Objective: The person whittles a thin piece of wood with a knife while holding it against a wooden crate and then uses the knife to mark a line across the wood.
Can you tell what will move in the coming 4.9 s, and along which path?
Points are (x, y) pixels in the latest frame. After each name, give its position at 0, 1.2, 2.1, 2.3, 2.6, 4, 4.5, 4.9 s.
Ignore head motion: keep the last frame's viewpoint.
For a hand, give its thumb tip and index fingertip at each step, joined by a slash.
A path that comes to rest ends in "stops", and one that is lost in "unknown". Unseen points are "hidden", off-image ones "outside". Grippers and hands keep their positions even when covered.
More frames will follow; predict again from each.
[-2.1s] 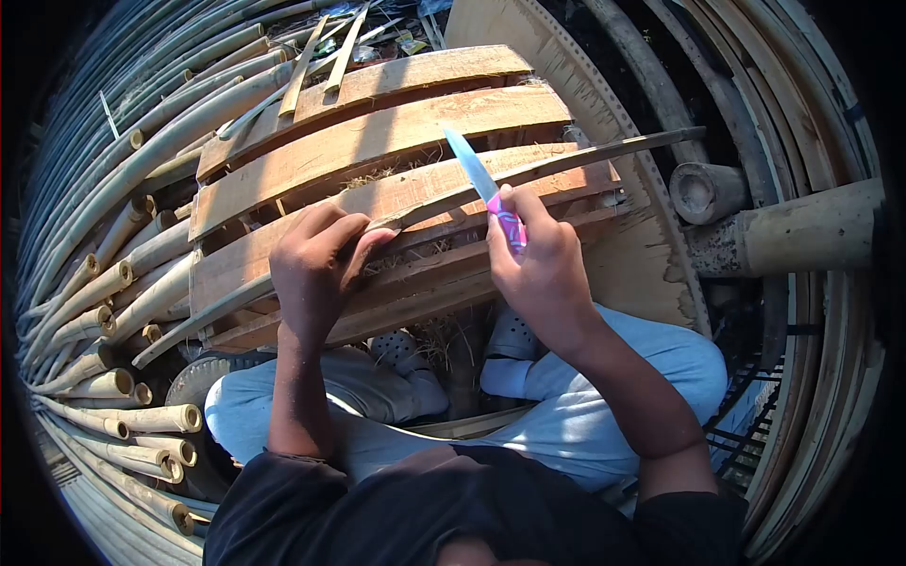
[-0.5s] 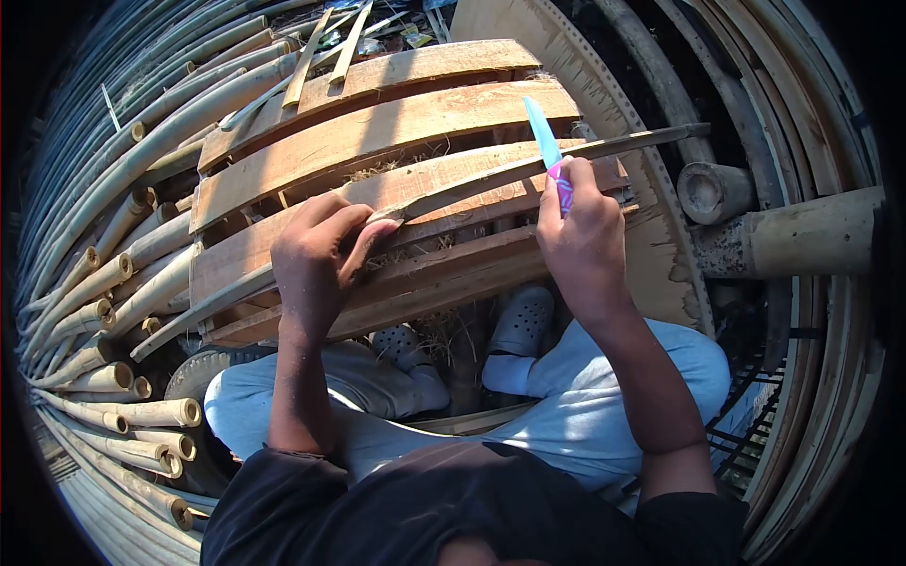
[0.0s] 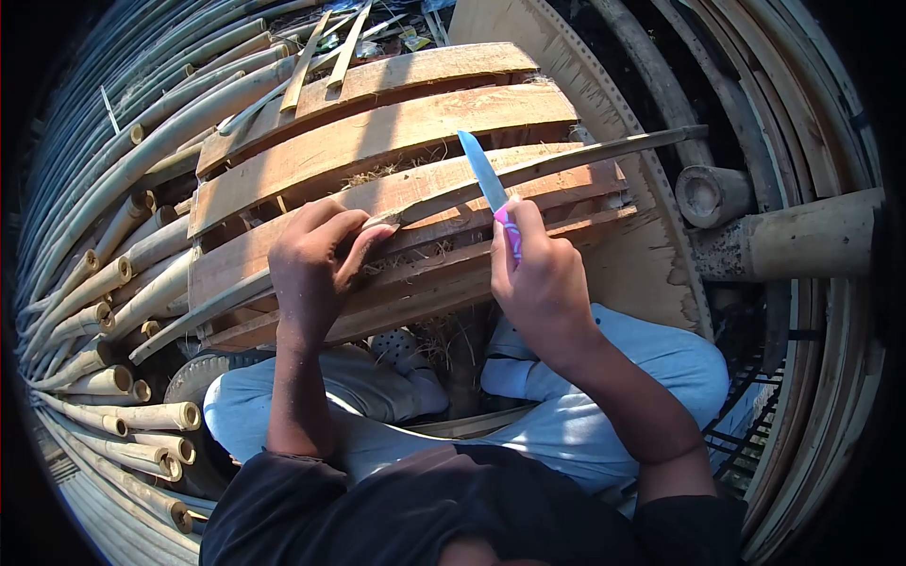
knife with pink and purple handle: (498, 204) (502, 204) (493, 217) (555, 175) (525, 190) (513, 169) (514, 167) (485, 197)
left hand: (383, 233)/(365, 221) (390, 235)/(368, 226) (387, 234)/(365, 225) (384, 231)/(362, 223) (384, 230)/(362, 222) (384, 231)/(362, 224) (384, 231)/(361, 223) (366, 244)/(356, 229)
right hand: (497, 231)/(510, 222) (505, 229)/(515, 216) (495, 251)/(505, 234) (534, 215)/(541, 205) (522, 220)/(532, 208) (515, 198)/(526, 195) (509, 194)/(522, 174) (487, 228)/(497, 219)

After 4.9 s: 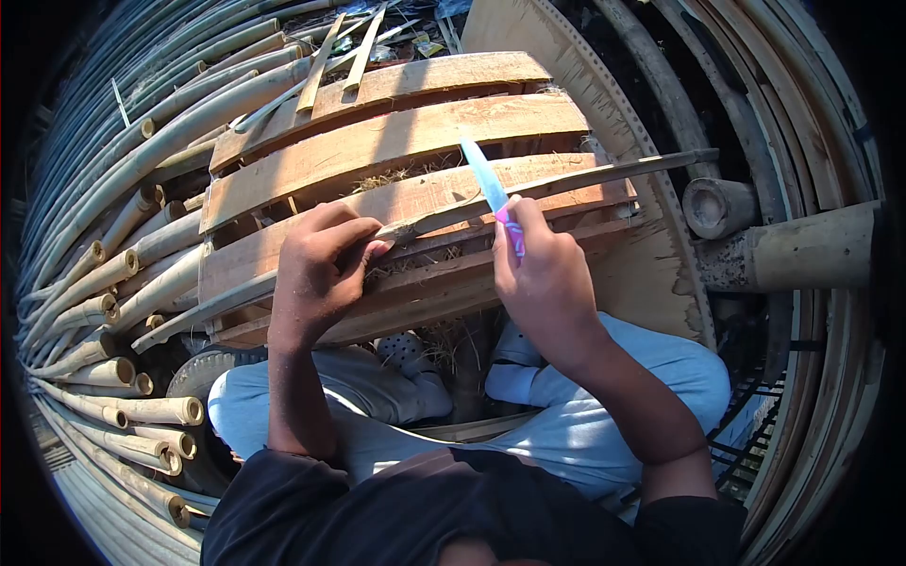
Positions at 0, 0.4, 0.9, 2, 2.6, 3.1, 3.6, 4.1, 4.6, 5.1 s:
knife with pink and purple handle: (498, 204) (462, 242) (509, 200) (618, 156) (530, 261) (659, 200) (604, 191) (626, 179) (615, 185) (661, 178)
long thin bamboo strip: (416, 228) (417, 235) (417, 235) (414, 238) (312, 139) (330, 169) (334, 181) (337, 187) (344, 197) (340, 217)
left hand: (381, 245)/(372, 231) (391, 251)/(381, 236) (394, 250)/(384, 234) (389, 268)/(373, 237) (262, 241)/(239, 229) (263, 261)/(240, 250) (273, 257)/(253, 246) (279, 256)/(258, 241) (286, 261)/(269, 241) (273, 271)/(265, 255)
right hand: (500, 234)/(510, 226) (463, 277)/(470, 256) (506, 233)/(514, 218) (615, 181)/(620, 178) (551, 287)/(555, 273) (653, 200)/(660, 214) (610, 204)/(618, 220) (624, 192)/(631, 214) (616, 202)/(628, 218) (686, 201)/(689, 221)

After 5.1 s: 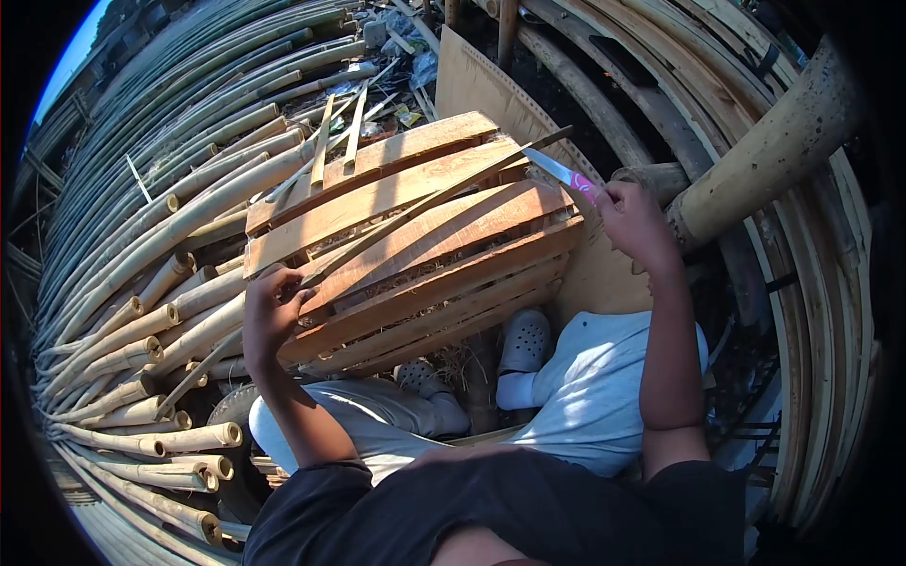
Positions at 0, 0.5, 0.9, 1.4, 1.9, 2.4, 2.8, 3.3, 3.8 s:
knife with pink and purple handle: (572, 178) (494, 275) (479, 284) (476, 287) stops
long thin bamboo strip: (351, 252) (366, 269) (365, 270) (372, 267) (386, 265) (401, 259) (400, 252) stops
left hand: (307, 292)/(301, 281) (296, 302)/(291, 291) (281, 317)/(277, 303) (298, 309)/(296, 290) (363, 281)/(355, 273) (406, 265)/(398, 257) (400, 258)/(395, 247) (401, 257)/(402, 236) (401, 258)/(402, 240)
right hand: (594, 188)/(608, 205) (528, 266)/(531, 264) (504, 280)/(512, 277) (498, 284)/(509, 277) (499, 286)/(512, 280) (499, 287)/(511, 278) (496, 288)/(507, 277) stops

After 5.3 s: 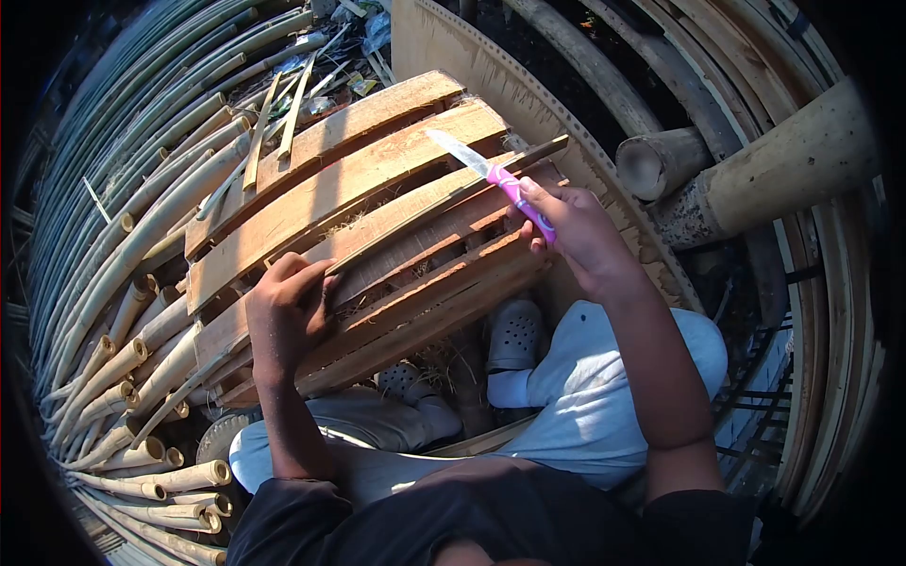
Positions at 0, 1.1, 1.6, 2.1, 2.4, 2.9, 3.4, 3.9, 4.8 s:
knife with pink and purple handle: (491, 171) (539, 156) (538, 155) (541, 168) (533, 171) (546, 160) (537, 173) (522, 182) (539, 178)
left hand: (332, 281)/(330, 264) (338, 280)/(327, 264) (345, 285)/(332, 274) stops
right hand: (523, 181)/(508, 206) (545, 162)/(550, 154) (545, 163)/(556, 175) (543, 181)/(552, 199) (532, 195)/(533, 203) (541, 172)/(534, 190) (538, 176)/(543, 214) (522, 186)/(526, 224) (542, 177)/(542, 208)

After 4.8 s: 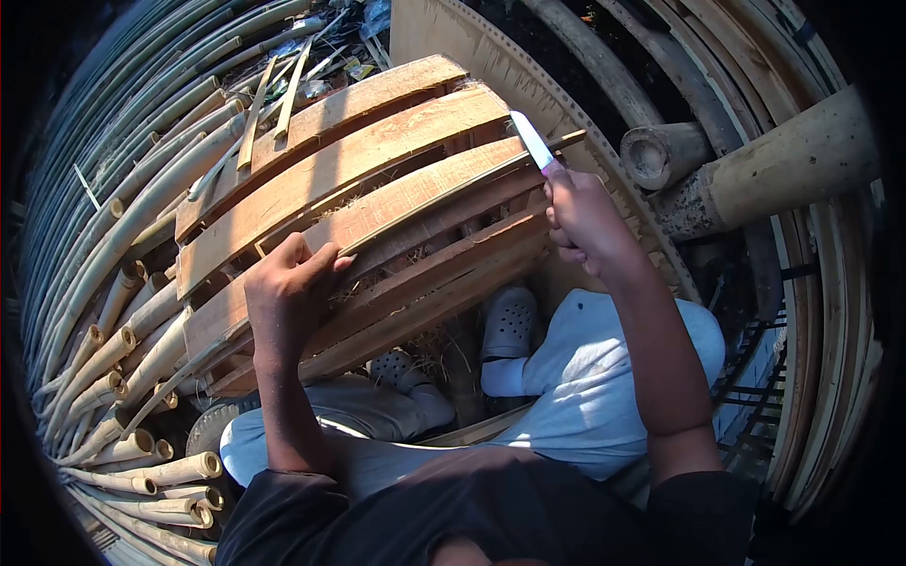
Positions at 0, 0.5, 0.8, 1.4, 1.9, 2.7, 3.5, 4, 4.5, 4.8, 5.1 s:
knife with pink and purple handle: (546, 163) (532, 167) (520, 170) (478, 196) (477, 198) (491, 188) (513, 163) (472, 195) (459, 211) stops
right hand: (549, 162)/(548, 193) (533, 167)/(535, 201) (522, 173)/(520, 205) (478, 200)/(479, 232) (475, 201)/(483, 240) (504, 178)/(510, 221) (518, 164)/(516, 204) (484, 184)/(488, 227) (461, 209)/(472, 245) (473, 198)/(484, 238) (463, 210)/(477, 254)

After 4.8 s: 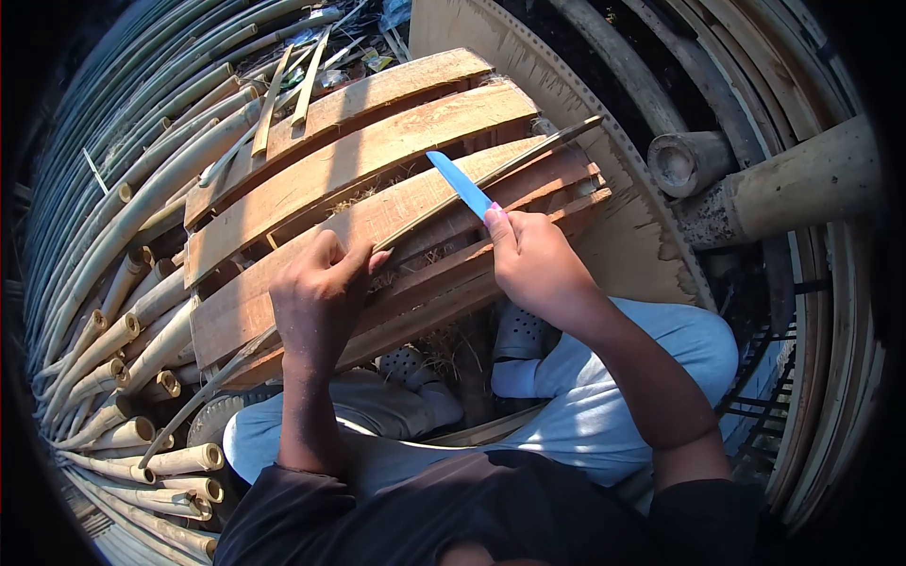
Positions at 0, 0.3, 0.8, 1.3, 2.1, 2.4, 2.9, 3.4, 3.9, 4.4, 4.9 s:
knife with pink and purple handle: (484, 208) (484, 206) (461, 231) (466, 225) (548, 173) (524, 194) (516, 192) (531, 179) (540, 172) (550, 158) (557, 153)
right hand: (502, 196)/(510, 238) (492, 208)/(503, 254) (465, 230)/(479, 271) (470, 230)/(479, 264) (547, 174)/(543, 213) (525, 193)/(530, 229) (516, 192)/(522, 234) (531, 180)/(523, 215) (545, 168)/(540, 211) (554, 165)/(542, 210) (558, 154)/(556, 194)

